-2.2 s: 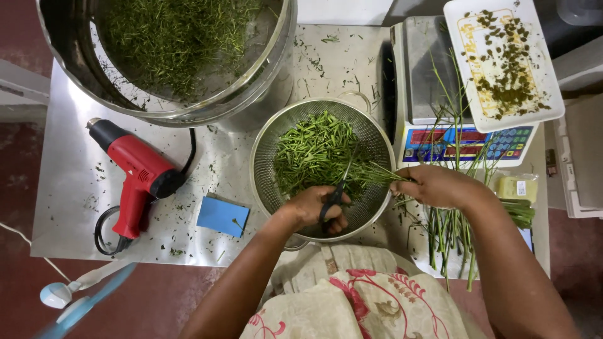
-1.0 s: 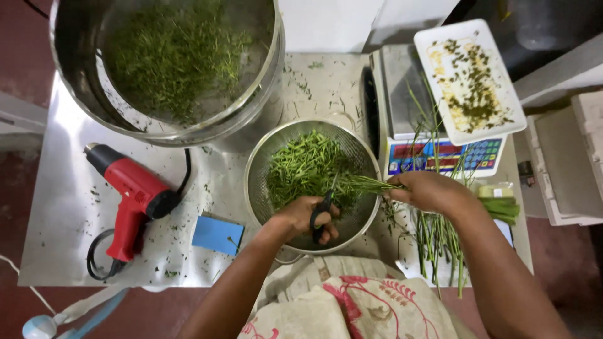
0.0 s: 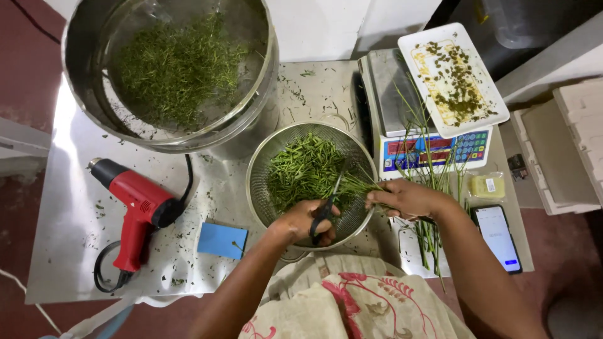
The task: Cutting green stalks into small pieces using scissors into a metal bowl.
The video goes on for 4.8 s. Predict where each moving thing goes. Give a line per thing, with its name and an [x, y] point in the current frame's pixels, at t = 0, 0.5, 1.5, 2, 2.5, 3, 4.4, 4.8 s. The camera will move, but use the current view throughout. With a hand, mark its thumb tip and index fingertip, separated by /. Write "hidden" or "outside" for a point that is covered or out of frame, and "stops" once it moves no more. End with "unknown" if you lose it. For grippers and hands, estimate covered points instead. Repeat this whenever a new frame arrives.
black-handled scissors: [330, 202] [319, 200] [322, 199] [317, 207] [319, 200] [321, 194] [321, 194] [312, 199]
bunch of green stalks: [382, 193] [368, 197] [368, 192] [368, 188] [360, 192] [355, 185] [360, 187] [355, 178]
left hand: [330, 226]/[338, 213] [321, 219]/[327, 210] [327, 217]/[332, 214] [326, 232]/[330, 202] [321, 223]/[329, 213] [325, 212]/[332, 205] [330, 212]/[337, 209] [324, 218]/[328, 209]
right hand: [368, 194]/[367, 202] [360, 202]/[358, 206] [362, 194]/[361, 193] [361, 185]/[351, 191] [343, 187]/[342, 193] [344, 183]/[343, 189] [339, 188]/[346, 185] [349, 178]/[350, 175]

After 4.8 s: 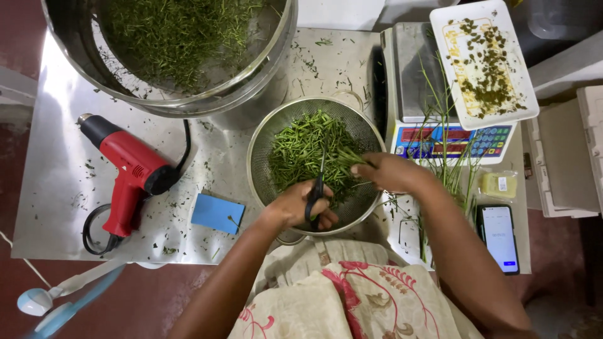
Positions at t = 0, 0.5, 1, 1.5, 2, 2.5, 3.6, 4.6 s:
black-handled scissors: [318, 185] [327, 184] [329, 180] [328, 177] [319, 187] [329, 195] [323, 178] [325, 182]
bunch of green stalks: [367, 168] [365, 173] [362, 173] [361, 170] [374, 177] [380, 202] [363, 179] [358, 167]
left hand: [330, 205]/[335, 196] [332, 207]/[340, 180] [334, 202]/[340, 183] [334, 197]/[339, 188] [330, 214]/[330, 184] [334, 228]/[330, 189] [322, 205]/[331, 191] [327, 201]/[331, 198]
right hand: [362, 167]/[362, 163] [345, 168]/[338, 170] [346, 171]/[346, 182] [346, 162]/[349, 173] [368, 126]/[345, 148] [362, 191]/[350, 176] [335, 175]/[335, 174] [342, 173]/[343, 178]

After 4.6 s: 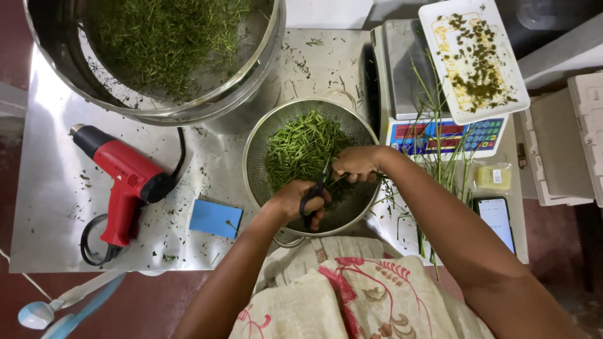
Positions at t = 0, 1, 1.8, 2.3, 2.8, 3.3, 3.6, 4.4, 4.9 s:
black-handled scissors: [321, 184] [346, 154] [331, 146] [322, 201] [323, 192] [318, 190] [323, 179] [316, 177] [317, 179]
bunch of green stalks: [353, 168] [367, 206] [356, 200] [390, 180] [368, 190] [361, 192] [362, 179] [357, 179] [354, 173]
left hand: [324, 203]/[328, 199] [370, 191]/[356, 150] [352, 172]/[342, 150] [339, 235]/[327, 202] [325, 220]/[328, 190] [325, 211]/[329, 187] [321, 204]/[327, 192] [322, 195]/[328, 185] [320, 193]/[325, 187]
right hand: [338, 174]/[339, 179] [385, 165]/[371, 149] [344, 201]/[338, 196] [381, 169]/[377, 170] [360, 173]/[356, 195] [346, 179]/[347, 199] [346, 168]/[346, 183] [330, 169]/[336, 182] [330, 165]/[337, 175]

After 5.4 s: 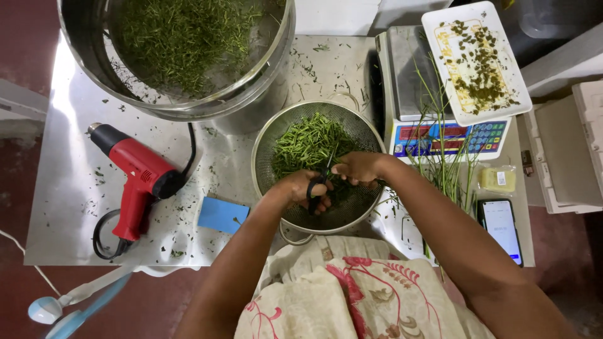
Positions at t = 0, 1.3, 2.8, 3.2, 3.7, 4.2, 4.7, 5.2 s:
black-handled scissors: [323, 176] [314, 183] [321, 182] [324, 177] [327, 180] [325, 179] [307, 166] [337, 158]
bunch of green stalks: [356, 170] [350, 175] [355, 180] [358, 170] [354, 170] [352, 172] [359, 177] [375, 215]
left hand: [327, 190]/[331, 185] [322, 198]/[320, 201] [326, 204]/[324, 190] [328, 202]/[329, 190] [331, 200]/[334, 195] [328, 197]/[332, 194] [330, 186]/[324, 178] [362, 199]/[352, 161]
right hand: [334, 168]/[342, 177] [335, 176]/[342, 183] [328, 187]/[335, 188] [333, 181]/[340, 184] [338, 180]/[338, 187] [334, 181]/[341, 189] [350, 140]/[341, 152] [415, 171]/[357, 162]

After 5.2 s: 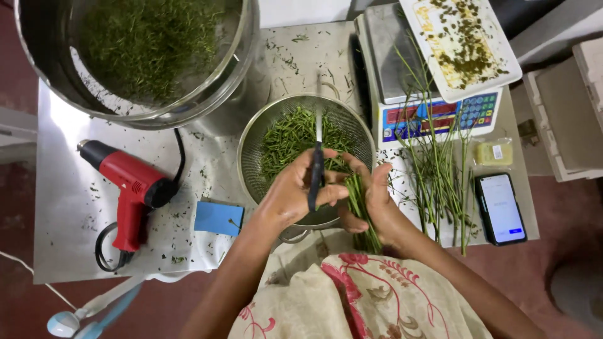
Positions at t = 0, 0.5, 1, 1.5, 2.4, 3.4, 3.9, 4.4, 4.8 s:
black-handled scissors: [318, 155] [347, 159] [304, 146] [320, 184] [316, 173] [311, 174] [311, 173] [306, 182] [311, 177]
bunch of green stalks: [361, 209] [353, 222] [368, 174] [351, 170] [338, 154] [336, 164] [336, 165] [335, 149] [330, 154]
left hand: [345, 194]/[334, 156] [358, 189]/[352, 161] [326, 175]/[309, 149] [325, 212]/[326, 180] [320, 194]/[325, 186] [317, 191]/[320, 187] [317, 189]/[319, 187] [316, 209]/[306, 182] [310, 200]/[309, 177]
right hand: [395, 161]/[342, 156] [368, 176]/[357, 168] [360, 172]/[358, 187] [344, 172]/[347, 184] [332, 156]/[337, 165] [320, 169]/[329, 172] [322, 169]/[326, 170] [326, 171]/[327, 166] [326, 183]/[326, 178]

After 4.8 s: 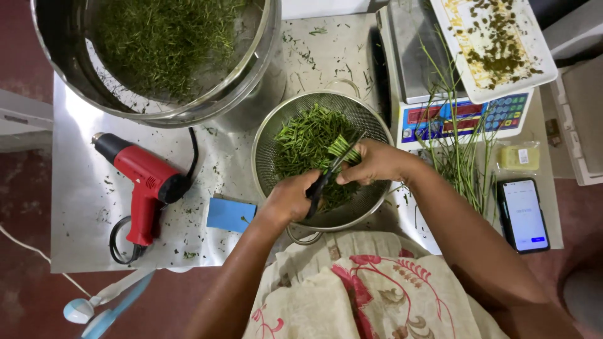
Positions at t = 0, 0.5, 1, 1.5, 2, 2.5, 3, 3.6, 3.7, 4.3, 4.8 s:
black-handled scissors: [326, 176] [315, 173] [321, 172] [320, 173] [320, 174] [318, 173] [311, 176] [321, 176] stops
bunch of green stalks: [347, 153] [336, 152] [344, 152] [341, 156] [344, 158] [343, 156] [346, 148] [338, 154] [338, 153] [338, 157] [338, 166]
left hand: [325, 200]/[323, 175] [314, 193]/[322, 171] [321, 194]/[329, 179] [326, 193]/[331, 184] [328, 191]/[328, 187] [330, 190]/[329, 188] [319, 203]/[319, 176] [322, 203]/[324, 183] [321, 200]/[323, 185] [330, 194]/[330, 177] [330, 196]/[332, 184]
right hand: [342, 183]/[342, 178] [340, 158]/[335, 164] [345, 155]/[347, 165] [338, 158]/[341, 167] [336, 163]/[339, 163] [338, 163]/[334, 154] [340, 152]/[347, 143] [333, 170]/[336, 174] [333, 167]/[334, 172] [336, 165]/[336, 174] [331, 170]/[338, 176]

